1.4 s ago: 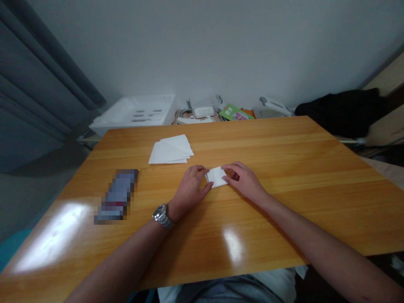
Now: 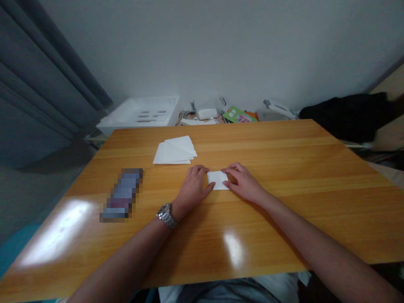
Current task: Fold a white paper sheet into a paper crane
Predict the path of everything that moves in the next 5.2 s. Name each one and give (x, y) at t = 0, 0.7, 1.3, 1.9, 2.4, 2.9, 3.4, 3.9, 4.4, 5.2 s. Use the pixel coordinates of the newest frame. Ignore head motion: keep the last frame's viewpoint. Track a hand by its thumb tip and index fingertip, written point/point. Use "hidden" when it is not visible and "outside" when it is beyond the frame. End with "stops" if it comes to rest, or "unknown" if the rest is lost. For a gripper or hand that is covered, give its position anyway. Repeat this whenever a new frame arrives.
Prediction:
left hand: (213, 183)/(211, 172) (212, 181)/(211, 175) (209, 174)/(209, 172) stops

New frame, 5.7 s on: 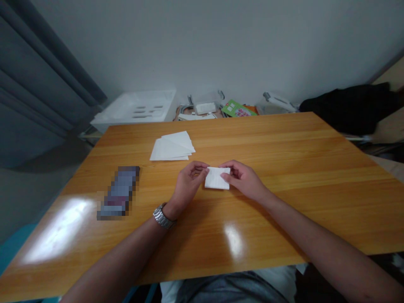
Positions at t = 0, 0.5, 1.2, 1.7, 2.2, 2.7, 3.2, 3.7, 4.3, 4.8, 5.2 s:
folded white paper: (217, 178) (217, 180) (220, 182) (223, 190) (223, 178) (222, 178) (215, 188) (217, 186) (219, 186) (221, 180) (220, 179)
left hand: (209, 170)/(207, 168) (210, 171)/(209, 170) (213, 174)/(211, 177) (217, 179)/(215, 179) (216, 175)/(215, 175) (211, 169)/(212, 173) (212, 173)/(211, 177) (215, 174)/(214, 178) (216, 176)/(216, 179) (215, 175)/(213, 183) (214, 174)/(211, 184)
right hand: (222, 175)/(220, 169) (221, 177)/(220, 171) (221, 174)/(223, 178) (222, 175)/(221, 178) (228, 167)/(227, 170) (227, 166)/(227, 169) (219, 178)/(219, 180) (221, 175)/(223, 180) (223, 174)/(224, 181) (225, 170)/(225, 176) (225, 170)/(224, 174)

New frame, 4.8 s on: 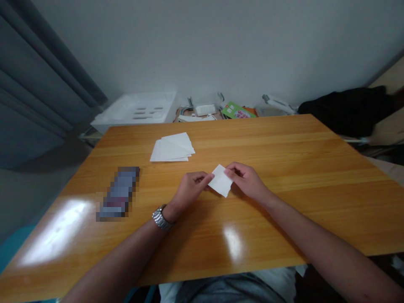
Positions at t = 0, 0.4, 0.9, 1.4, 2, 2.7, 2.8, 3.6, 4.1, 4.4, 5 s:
left hand: (215, 176)/(213, 184) (214, 175)/(210, 185) (207, 174)/(207, 171) (219, 191)/(219, 177) (217, 197)/(220, 179) (218, 199)/(221, 181) (218, 198)/(221, 180) (217, 195)/(221, 180) (216, 193)/(220, 180) (215, 189)/(220, 179) (211, 180)/(210, 170)
right hand: (225, 171)/(225, 177) (225, 171)/(223, 175) (226, 169)/(224, 173) (226, 169)/(223, 168) (223, 181)/(217, 166) (222, 182)/(216, 167) (222, 182)/(216, 166) (224, 181)/(218, 164) (229, 177)/(224, 162) (227, 177)/(221, 168) (222, 181)/(217, 172)

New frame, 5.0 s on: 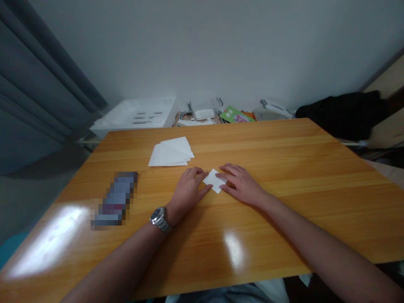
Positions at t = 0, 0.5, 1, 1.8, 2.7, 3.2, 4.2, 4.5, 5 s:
left hand: (210, 185)/(210, 175) (211, 185)/(210, 178) (214, 190)/(212, 173) (213, 193)/(218, 182) (217, 200)/(221, 184) (216, 199)/(221, 184) (221, 205)/(225, 190) stops
right hand: (222, 186)/(217, 176) (220, 186)/(218, 171) (223, 182)/(223, 179) (232, 184)/(226, 184) (234, 185)/(225, 183) (235, 185)/(229, 184) (228, 177)/(228, 177) (226, 176)/(227, 175) (224, 176)/(227, 175)

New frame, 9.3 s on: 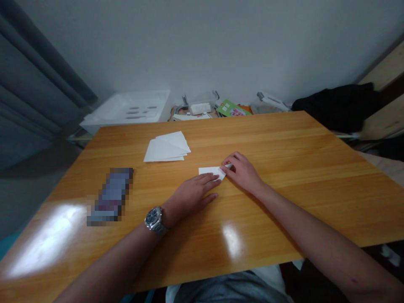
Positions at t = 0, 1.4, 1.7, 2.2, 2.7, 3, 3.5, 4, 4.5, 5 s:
folded white paper: (213, 173) (206, 168) (207, 168) (207, 168) (206, 169) stops
left hand: (217, 196)/(222, 182) (212, 191)/(215, 176) (211, 191)/(215, 176) (211, 191)/(216, 176) (210, 192)/(215, 178) (210, 192)/(215, 179) (210, 191)/(213, 178) (209, 189)/(211, 178) (206, 182)/(208, 174) (204, 179)/(208, 177)
right hand: (223, 167)/(223, 166) (229, 165)/(223, 157) (233, 160)/(226, 154) (223, 179)/(214, 170) (224, 178)/(215, 172) (229, 166)/(223, 159) (229, 165)/(223, 158) (226, 172)/(219, 165) (223, 182)/(216, 178) (223, 180)/(216, 178)

